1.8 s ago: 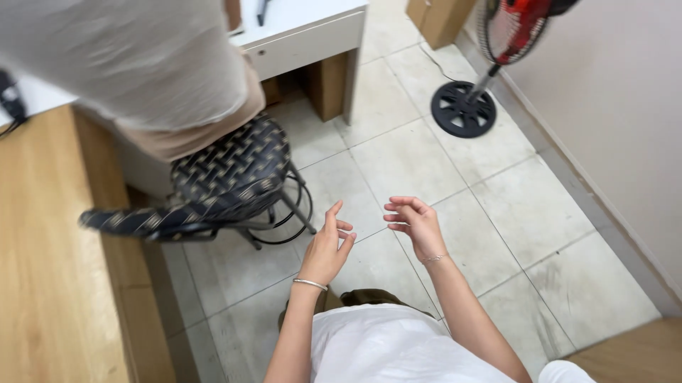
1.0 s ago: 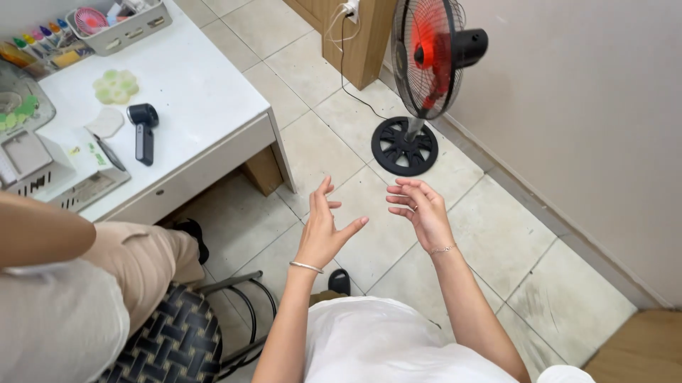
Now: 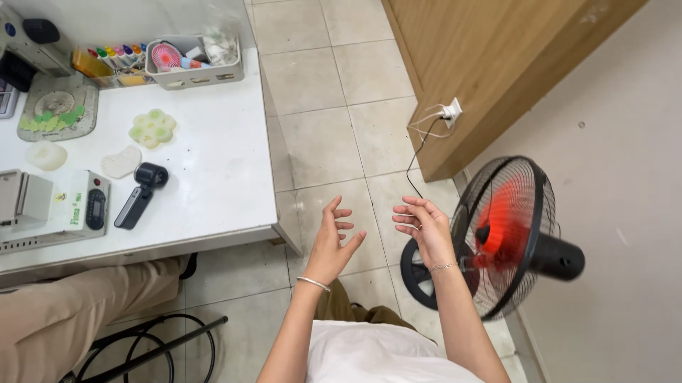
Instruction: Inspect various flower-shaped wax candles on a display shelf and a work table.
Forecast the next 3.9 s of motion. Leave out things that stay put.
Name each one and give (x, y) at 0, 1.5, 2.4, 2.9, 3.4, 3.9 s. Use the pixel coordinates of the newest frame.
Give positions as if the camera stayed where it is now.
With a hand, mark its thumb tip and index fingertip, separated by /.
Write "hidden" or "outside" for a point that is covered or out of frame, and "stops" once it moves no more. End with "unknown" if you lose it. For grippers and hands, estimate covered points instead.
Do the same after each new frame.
left hand: (365, 234)/(338, 196) outside outside outside outside outside
right hand: (413, 206)/(405, 201) outside outside outside outside outside

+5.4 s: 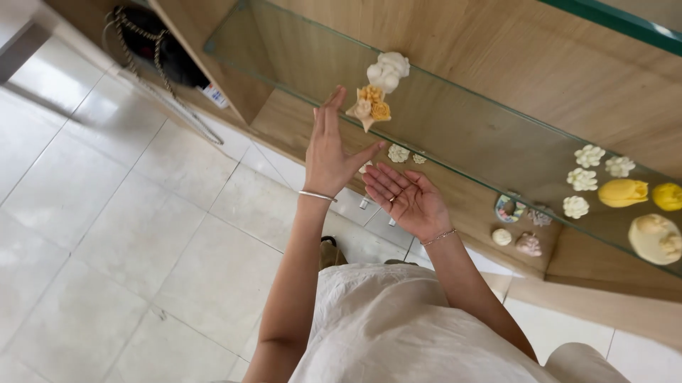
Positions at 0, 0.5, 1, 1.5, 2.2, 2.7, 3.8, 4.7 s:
orange and cream flower bouquet candle: (369, 107) (367, 97) (369, 129) (480, 273) outside outside outside outside
left hand: (382, 144)/(342, 88) (378, 123)/(355, 67) (375, 154)/(363, 90) (465, 303)/(485, 239) outside outside outside outside
right hand: (406, 171)/(380, 165) (392, 154)/(372, 143) (402, 175)/(387, 157) (505, 298)/(497, 251) outside outside outside outside

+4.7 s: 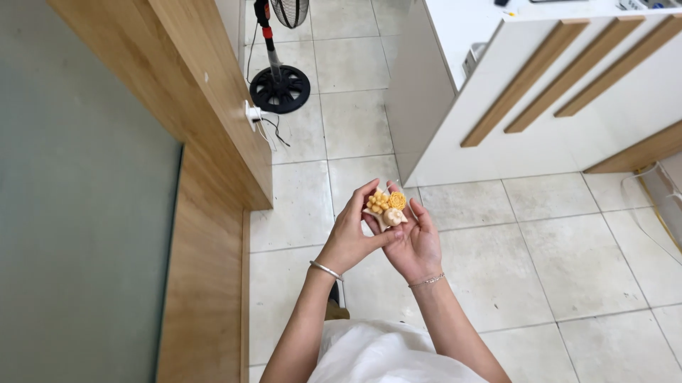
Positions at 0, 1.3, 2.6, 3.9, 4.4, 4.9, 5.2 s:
orange and cream flower bouquet candle: (386, 207) outside outside outside outside outside outside
left hand: (402, 235)/(376, 180) outside outside outside outside outside outside
right hand: (413, 203)/(389, 184) outside outside outside outside outside outside

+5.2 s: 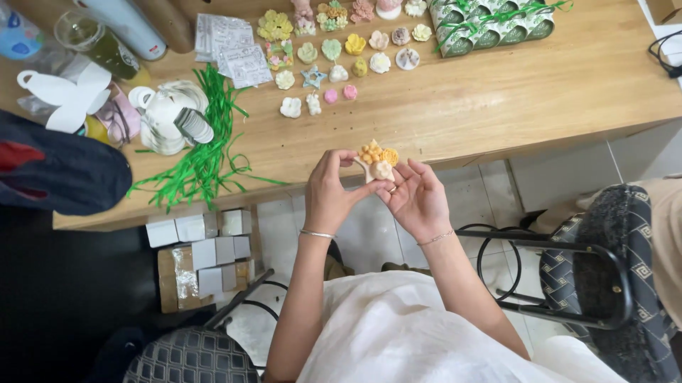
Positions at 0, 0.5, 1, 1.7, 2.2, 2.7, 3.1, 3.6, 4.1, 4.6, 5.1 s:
orange and cream flower bouquet candle: (377, 163) (388, 107) (394, 82) (372, 95) (371, 97) (369, 101) (362, 102) (370, 86) (370, 86) (370, 86) hidden
left hand: (383, 184)/(351, 157) (394, 132)/(366, 108) (381, 139)/(366, 114) (365, 149)/(346, 143) (367, 142)/(348, 136) (370, 144)/(349, 137) (375, 153)/(353, 146) (364, 144)/(350, 132) (405, 163)/(409, 154) (484, 262)/(499, 245) outside
right hand: (415, 163)/(391, 162) (418, 118)/(399, 116) (413, 82)/(400, 85) (388, 92)/(378, 96) (386, 95)/(380, 102) (382, 97)/(377, 108) (378, 102)/(375, 112) (405, 113)/(395, 114) (431, 178)/(422, 172) (507, 292)/(501, 279) outside

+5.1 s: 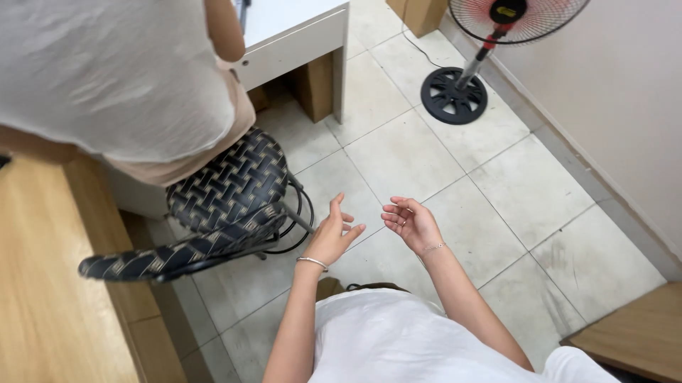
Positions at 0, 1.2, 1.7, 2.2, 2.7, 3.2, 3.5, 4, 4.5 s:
left hand: (365, 226)/(341, 194) outside outside outside outside outside outside outside outside
right hand: (402, 202)/(393, 201) (437, 5)/(431, 9) outside outside outside outside outside outside outside

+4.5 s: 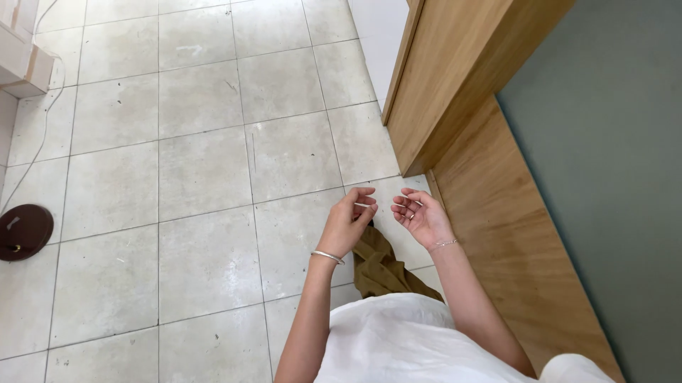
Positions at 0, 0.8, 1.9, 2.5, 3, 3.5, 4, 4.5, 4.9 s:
left hand: (375, 206)/(373, 193) (342, 28)/(343, 26) outside outside outside outside outside outside outside
right hand: (412, 195)/(406, 192) (377, 39)/(372, 41) outside outside outside outside outside outside outside

